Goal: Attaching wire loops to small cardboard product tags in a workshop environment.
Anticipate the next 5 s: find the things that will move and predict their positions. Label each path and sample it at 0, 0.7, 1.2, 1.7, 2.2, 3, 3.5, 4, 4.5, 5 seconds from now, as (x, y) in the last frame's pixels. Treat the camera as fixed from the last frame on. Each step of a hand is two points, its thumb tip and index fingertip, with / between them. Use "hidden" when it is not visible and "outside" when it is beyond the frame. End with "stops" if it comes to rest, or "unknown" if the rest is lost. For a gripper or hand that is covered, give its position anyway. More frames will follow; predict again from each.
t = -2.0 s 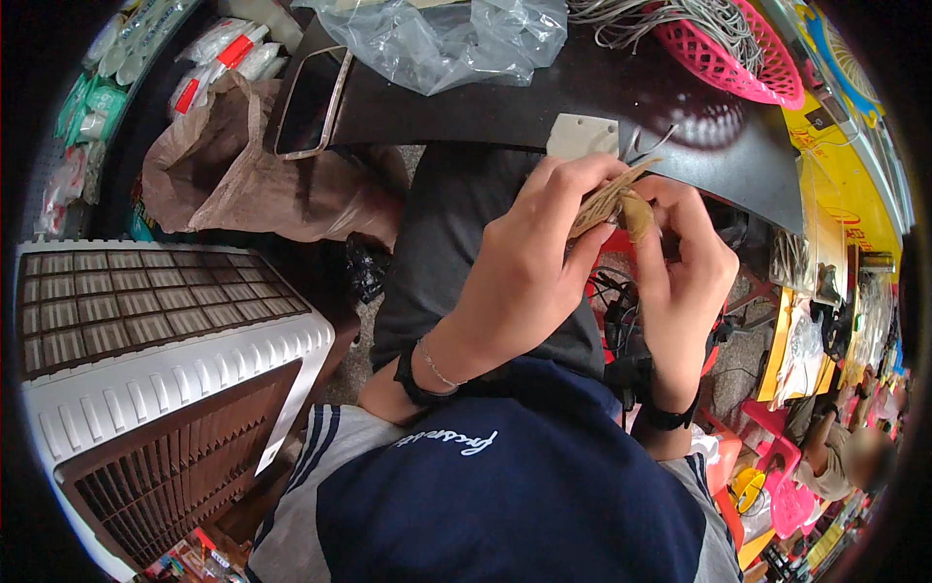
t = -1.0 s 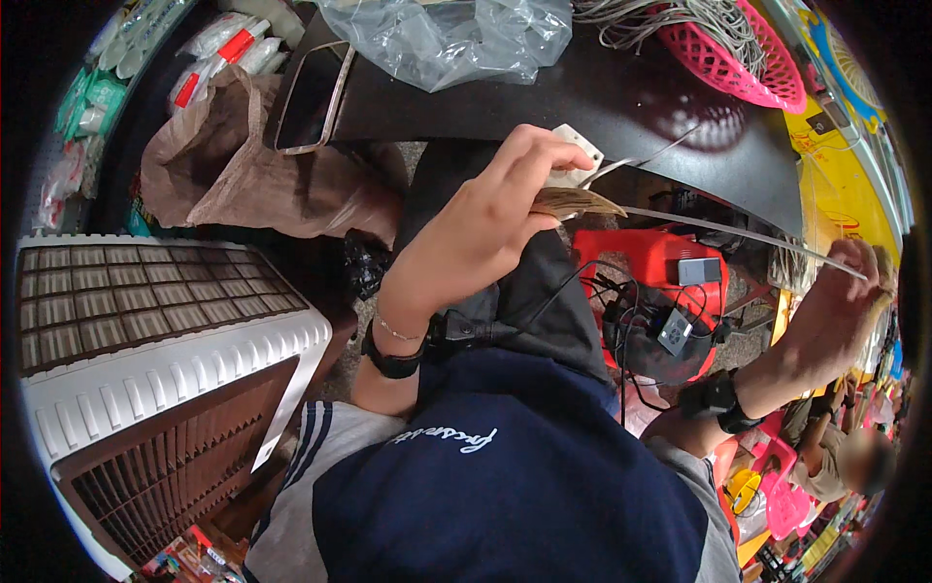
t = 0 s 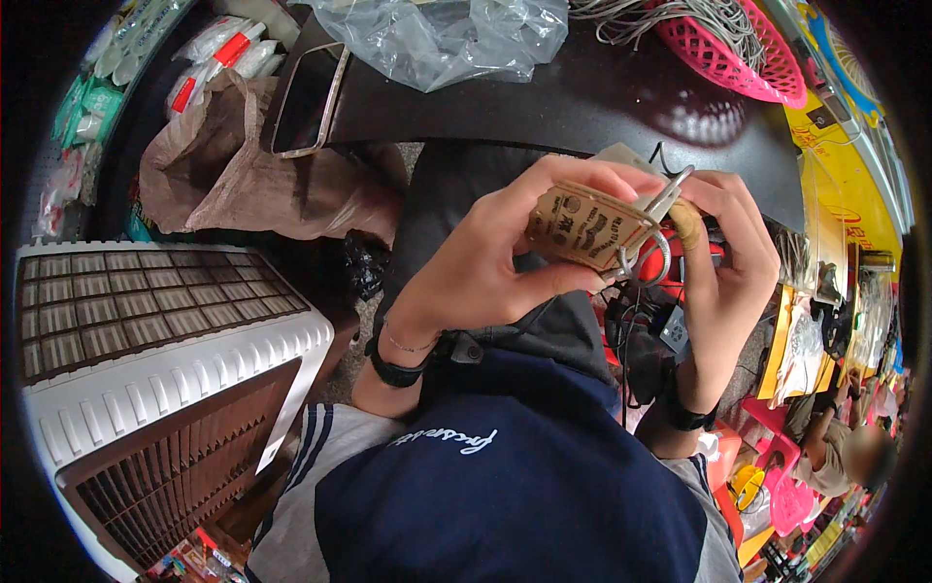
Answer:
stack of brown cardboard tags: (588, 227) (597, 240) (612, 239) (624, 254) (630, 257) (629, 239) (614, 225) (590, 235) (589, 226) (589, 227)
grey cord: (663, 245) (676, 265) (680, 277) (677, 280) (669, 276) (670, 267) (658, 261) (641, 270) (648, 266) (655, 273)
stack of pale grey tags: (626, 160) (630, 166) (641, 178) (632, 192) (614, 204) (626, 182) (618, 179) hidden hidden hidden
left hand: (605, 292)/(623, 192) (606, 296)/(623, 207) (611, 287)/(637, 202) (606, 280)/(648, 222) (591, 277)/(639, 223) (602, 262)/(642, 201) (601, 270)/(614, 194) (581, 291)/(598, 226) (587, 294)/(602, 250) (590, 302)/(606, 252)
right hand: (675, 210)/(683, 187) (670, 218)/(674, 188) (672, 221)/(679, 188) (669, 209)/(671, 185) (655, 212)/(653, 190) (665, 215)/(663, 184) (666, 211)/(666, 186) (637, 237)/(638, 217) (653, 246)/(649, 229) (651, 253)/(655, 233)

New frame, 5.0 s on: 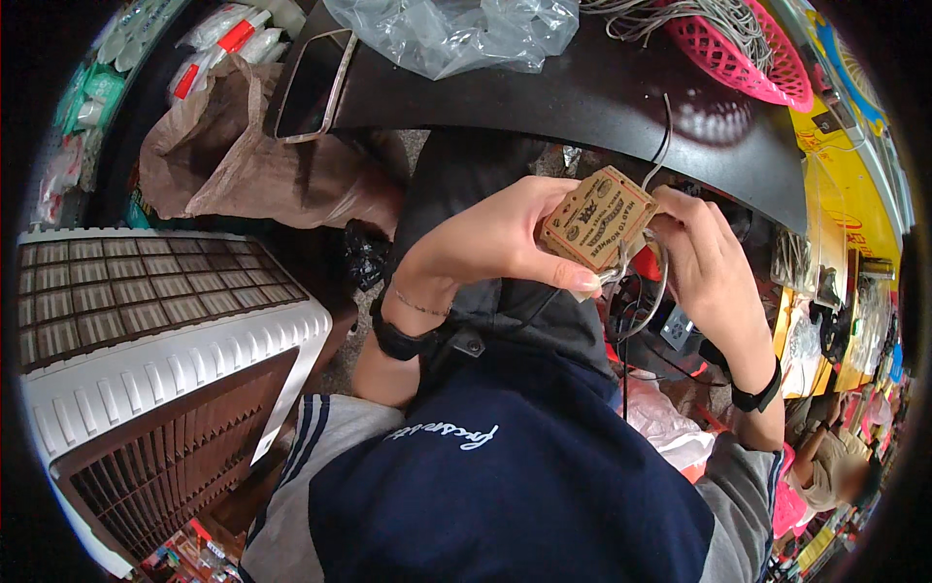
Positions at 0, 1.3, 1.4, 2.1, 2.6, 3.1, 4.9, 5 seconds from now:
stack of brown cardboard tags: (599, 219) (604, 230) (587, 209) (572, 188) (596, 207) (613, 213) (620, 226) (628, 226)
grey cord: (663, 267) (657, 202) (682, 190) (646, 182) (643, 158) (651, 162) (665, 176) (673, 189)
stack of pale grey tags: hidden (625, 192) (615, 175) hidden hidden (610, 163) hidden hidden
left hand: (598, 293)/(614, 245) (586, 270)/(617, 207) (581, 263)/(604, 192) (592, 258)/(605, 158) (604, 257)/(615, 161) (603, 252)/(629, 175) (614, 260)/(643, 182) (614, 262)/(647, 189)
right hand: (658, 247)/(662, 227) (685, 175)/(659, 176) (751, 179)/(725, 170) (684, 216)/(685, 195) (655, 211)/(661, 186) (660, 214)/(663, 187) (663, 226)/(673, 201) (682, 219)/(698, 195)

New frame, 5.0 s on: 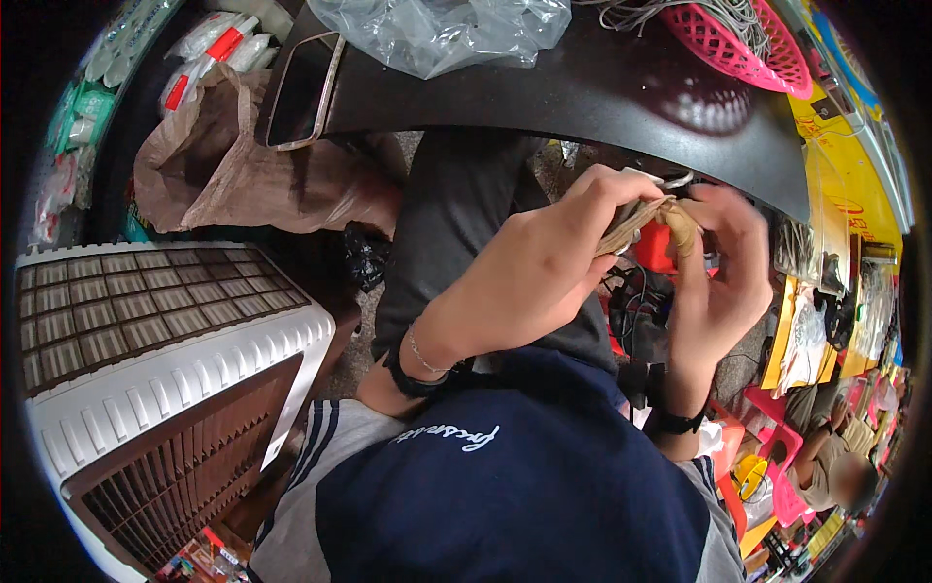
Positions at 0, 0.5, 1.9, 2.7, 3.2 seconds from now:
stack of brown cardboard tags: (629, 224) (626, 231) (599, 223) (585, 235) (591, 214)
grey cord: (674, 185) (662, 224) (659, 221) (656, 223) (658, 202)
left hand: (615, 261)/(647, 186) (595, 236)/(633, 180) (583, 274)/(627, 233) (569, 304)/(601, 227) (584, 280)/(617, 215)
right hand: (684, 215)/(700, 190) (663, 235)/(661, 210) (667, 234)/(675, 192) (684, 210)/(663, 189) (694, 206)/(682, 187)

